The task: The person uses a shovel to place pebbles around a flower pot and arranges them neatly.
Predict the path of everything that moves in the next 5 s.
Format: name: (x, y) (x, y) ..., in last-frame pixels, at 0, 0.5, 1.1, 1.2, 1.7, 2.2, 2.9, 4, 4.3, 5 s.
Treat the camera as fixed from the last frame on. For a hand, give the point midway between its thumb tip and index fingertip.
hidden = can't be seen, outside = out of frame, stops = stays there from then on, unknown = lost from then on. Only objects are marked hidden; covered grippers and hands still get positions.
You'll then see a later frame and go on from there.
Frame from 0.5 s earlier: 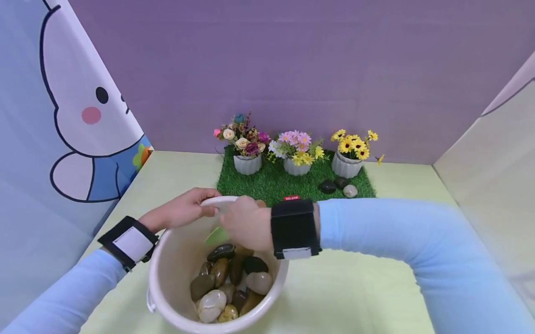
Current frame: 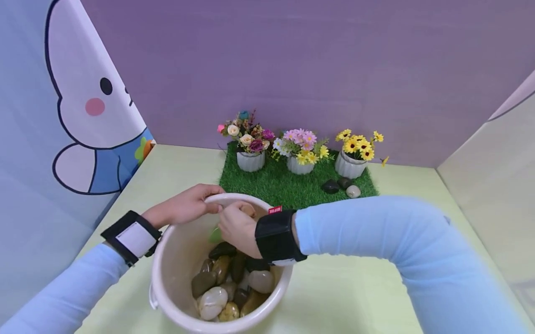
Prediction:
green plastic shovel: (216, 234) (234, 251) (256, 273) (256, 282) (250, 291) (237, 290) (226, 288) (216, 262) (215, 254) (215, 248)
large black oval pebble: (257, 264) (257, 264) (247, 288) (241, 290) (233, 296) (224, 292) (212, 279) (202, 257) (202, 248) (203, 239)
flat dark gray pebble: hidden hidden hidden hidden hidden hidden (206, 307) (188, 281) (185, 269) (182, 259)
flat brown pebble: hidden hidden hidden hidden hidden hidden (187, 291) (171, 262) (171, 250) (170, 239)

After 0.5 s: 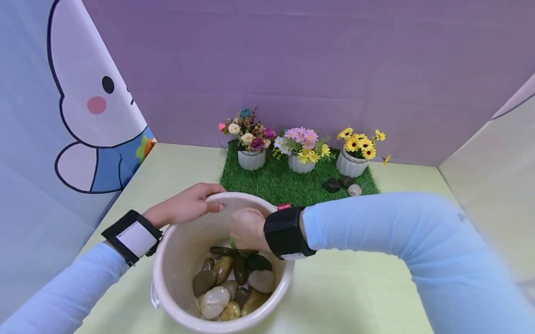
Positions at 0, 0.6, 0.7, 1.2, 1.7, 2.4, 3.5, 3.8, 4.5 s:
green plastic shovel: (235, 250) (257, 271) (257, 280) (251, 289) (238, 288) (227, 287) (217, 261) (216, 253) (216, 246)
large black oval pebble: (259, 263) (248, 286) (242, 288) (234, 294) (225, 291) (213, 277) (202, 256) (202, 248) (203, 239)
flat dark gray pebble: hidden hidden hidden hidden hidden (207, 305) (189, 280) (186, 268) (184, 257)
flat brown pebble: hidden hidden hidden hidden hidden (188, 289) (173, 260) (172, 248) (172, 237)

